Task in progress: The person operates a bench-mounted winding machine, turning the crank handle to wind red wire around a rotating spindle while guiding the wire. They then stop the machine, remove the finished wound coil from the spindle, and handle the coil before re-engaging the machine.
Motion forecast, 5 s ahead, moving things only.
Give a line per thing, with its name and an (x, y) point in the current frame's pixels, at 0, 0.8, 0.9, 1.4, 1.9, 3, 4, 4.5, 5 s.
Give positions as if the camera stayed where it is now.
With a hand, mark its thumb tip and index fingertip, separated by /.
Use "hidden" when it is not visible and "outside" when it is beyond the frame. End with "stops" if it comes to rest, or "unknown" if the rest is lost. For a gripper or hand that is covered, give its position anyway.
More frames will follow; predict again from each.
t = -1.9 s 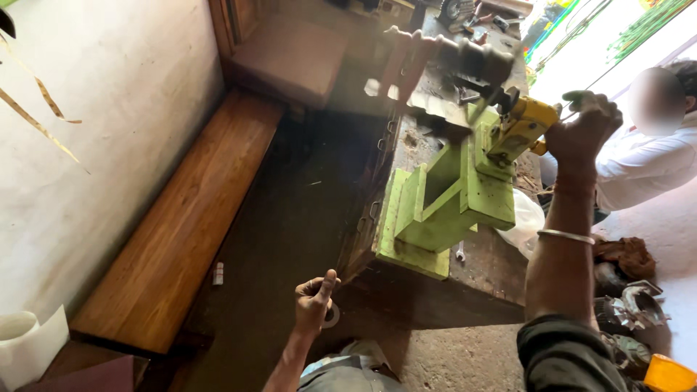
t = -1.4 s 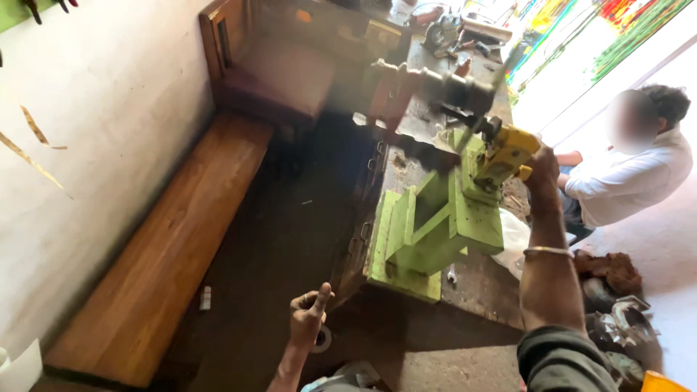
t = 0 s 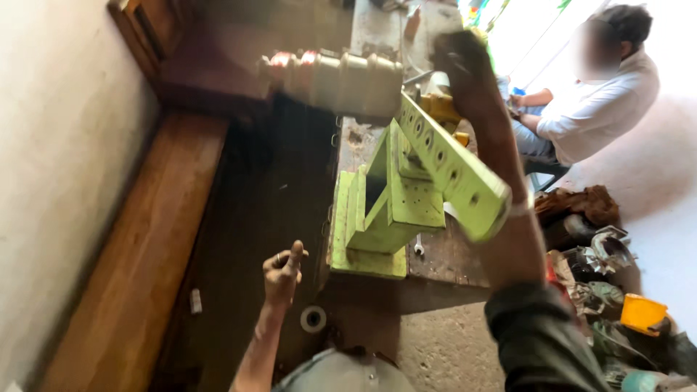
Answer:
stepped coil former with red windings: (335, 84) (317, 68) (323, 83) (331, 77) (312, 67) (312, 72) (321, 69) (307, 67) (308, 70)
thin winding wire strand: (298, 245) (297, 248) (298, 250) (294, 273) (299, 147) (323, 2) (310, 45) (300, 68) (309, 119)
left hand: (299, 246)/(306, 259) (299, 245)/(302, 258) (299, 248)/(302, 258) (300, 263)/(297, 276) (271, 162)/(294, 151) outside/(304, 16) (309, 64)/(293, 72) (334, 70)/(338, 76) (305, 139)/(303, 141)
right hand: (437, 47)/(430, 40) (393, 111)/(393, 78) (406, 109)/(391, 64) (388, 108)/(390, 81) (350, 54)/(356, 34) (311, 86)/(327, 12) (319, 75)/(314, 29) (316, 77)/(315, 30) (322, 79)/(324, 36)

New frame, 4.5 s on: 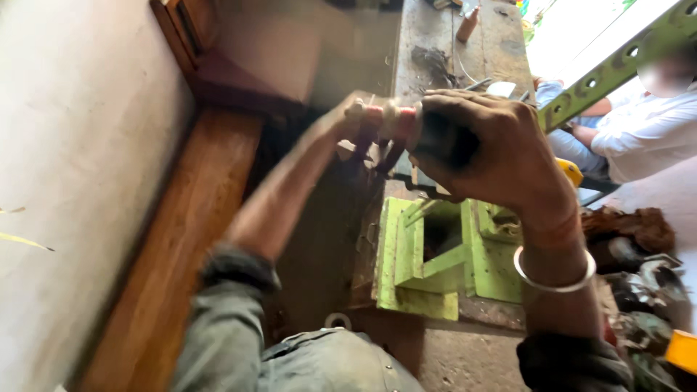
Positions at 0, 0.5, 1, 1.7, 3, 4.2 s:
stepped coil former with red windings: (405, 142) (403, 141) (404, 142) (405, 142) (396, 136) (434, 72)
yellow crank handle: hidden hidden hidden hidden (543, 199) (538, 169)
thin winding wire strand: (365, 102) (390, 182) (410, 76) (362, 155) (387, 189) (329, 374)
left hand: (402, 107)/(405, 112) (386, 204)/(382, 204) (406, 76)/(391, 93) (379, 128)/(393, 133) (393, 194)/(402, 195) (328, 376)/(339, 382)
right hand: (414, 152)/(420, 105) (417, 151)/(426, 108) (415, 152)/(427, 107) (416, 153)/(430, 110) (533, 207)/(546, 209) (520, 203)/(530, 198)

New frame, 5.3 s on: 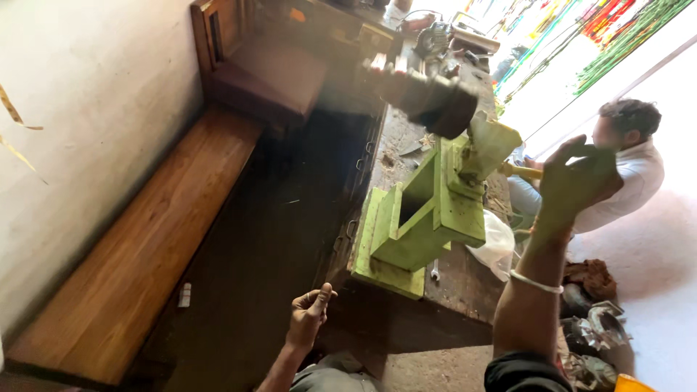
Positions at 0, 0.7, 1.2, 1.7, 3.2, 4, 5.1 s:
stepped coil former with red windings: (423, 94) (426, 99) (418, 95) (424, 65) (415, 88) (432, 82) (433, 88)
yellow crank handle: (525, 172) (516, 156) (504, 161) (500, 167) (505, 162) (531, 166) (508, 177)
thin winding wire strand: (329, 286) (320, 304) (301, 352) (306, 358) (306, 340) (326, 293) (315, 319)
left hand: (326, 288)/(334, 300) (318, 305)/(328, 316) (300, 354)/(311, 363) (302, 361)/(312, 366) (304, 343)/(315, 349) (324, 295)/(334, 300) (313, 321)/(323, 323)
right hand: (583, 143)/(573, 159) (551, 91)/(549, 101) (513, 122)/(508, 133) (491, 172)/(495, 173) (499, 141)/(501, 144) (608, 127)/(598, 134) (524, 180)/(517, 186)

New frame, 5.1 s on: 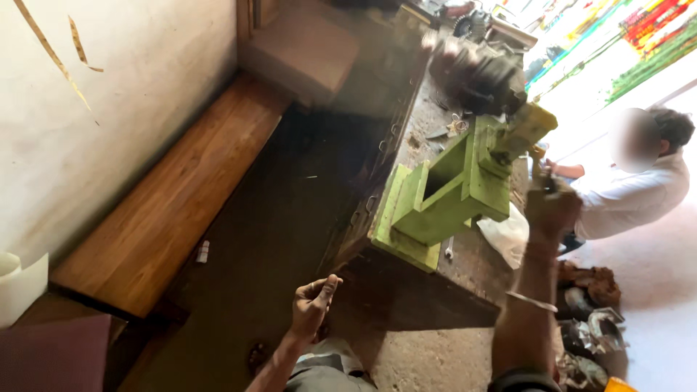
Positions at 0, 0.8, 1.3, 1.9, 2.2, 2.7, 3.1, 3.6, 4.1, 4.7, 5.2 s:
stepped coil former with red windings: (474, 71) (474, 67) (480, 59) (463, 80) (469, 61) (459, 70) (463, 81) (473, 60) stops
yellow crank handle: (537, 166) (536, 156) (532, 166) (541, 148) (531, 159) (550, 167) (543, 148) (528, 166) (558, 149) (528, 162) (541, 162)
thin winding wire strand: (334, 279) (336, 281) (334, 284) (339, 267) (329, 284) (343, 266) (337, 270) (331, 289) (344, 258) (333, 286) (345, 267)
left hand: (332, 280)/(341, 284) (334, 284)/(341, 287) (333, 284)/(342, 288) (338, 268)/(345, 271) (327, 285)/(335, 289) (340, 268)/(349, 272) (337, 271)/(345, 275) (329, 288)/(338, 293) (343, 260)/(352, 266) (331, 287)/(339, 290) (343, 268)/(352, 275)
right hand: (553, 169)/(544, 175) (562, 111)/(553, 124) (548, 168)/(542, 178) (604, 82)/(581, 101) (530, 144)/(526, 151) (609, 147)/(589, 159) (607, 83)/(590, 98) (534, 167)/(519, 183) (634, 104)/(623, 118) (528, 156)/(518, 167) (563, 167)/(560, 176)

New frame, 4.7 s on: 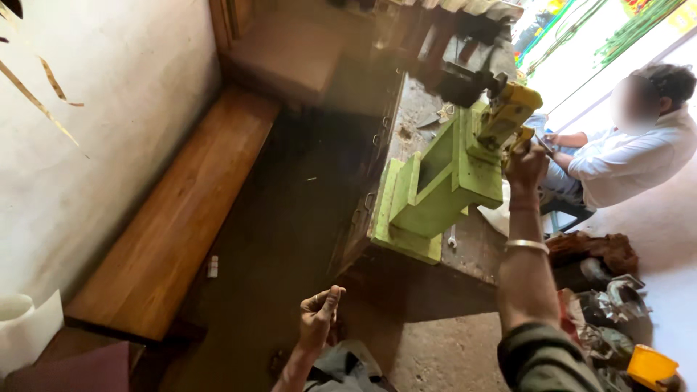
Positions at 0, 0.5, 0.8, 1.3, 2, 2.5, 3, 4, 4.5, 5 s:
stepped coil former with red windings: (449, 46) (447, 45) (449, 55) (446, 59) (436, 79) (410, 87) (414, 75) (422, 83) (433, 87) (447, 71)
yellow crank handle: (522, 139) (532, 138) (540, 125) (529, 138) (524, 151) (513, 150) (509, 148) (517, 155) (513, 142) (513, 142)
thin winding wire strand: (338, 289) (347, 269) (344, 272) (350, 248) (354, 243) (348, 242) (337, 244) (334, 253) (342, 237) (334, 244)
left hand: (335, 290)/(345, 292) (345, 270)/(355, 276) (342, 273)/(352, 281) (350, 250)/(358, 262) (353, 243)/(359, 257) (347, 243)/(350, 258) (338, 241)/(340, 256) (342, 245)/(334, 257) (348, 233)/(339, 247) (339, 241)/(332, 254)
right hand: (521, 133)/(512, 145) (556, 141)/(555, 150) (568, 102)/(570, 108) (520, 114)/(529, 110) (514, 154)/(523, 147) (513, 148)/(503, 160) (511, 147)/(507, 146) (522, 162)/(516, 167) (564, 154)/(554, 167) (519, 81)/(541, 58)

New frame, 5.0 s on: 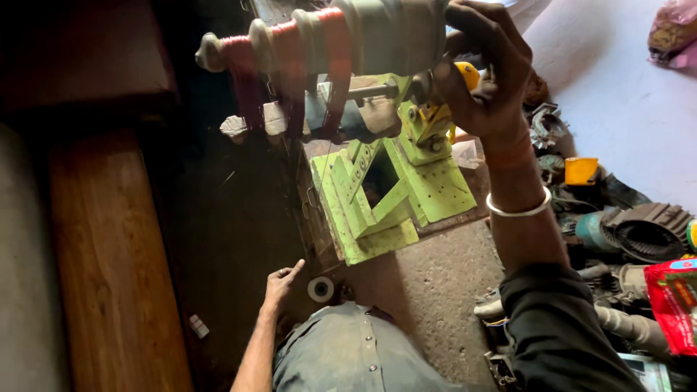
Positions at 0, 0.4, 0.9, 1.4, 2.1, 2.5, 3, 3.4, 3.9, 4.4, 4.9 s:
stepped coil former with red windings: (332, 74) (335, 75) (316, 106) (304, 98) (294, 98) (290, 95) (331, 96) (282, 87) (283, 102) (283, 97) (291, 92)
thin winding wire strand: (301, 264) (305, 267) (282, 245) (340, 174) (297, 18) (296, 12) (302, 21) (286, 107) (298, 170) (292, 163) outside
left hand: (304, 259)/(304, 274) (310, 263)/(306, 278) (295, 258)/(283, 229) (376, 197)/(361, 174) (285, 49)/(273, 34) (283, 31)/(293, 21) (320, 93)/(315, 32) (328, 153)/(325, 122) (357, 194)/(308, 181) (294, 163)/(306, 181) (264, 17)/(262, 17)
right hand: (441, 60)/(453, 6) (514, 55)/(457, 34) (385, 96)/outside (333, 94)/(338, 23) (324, 88)/(325, 21) (321, 89)/(322, 19) (332, 61)/(319, 18) (328, 68)/(290, 27) (314, 95)/(300, 43) (312, 77)/(302, 45) (325, 57)/outside

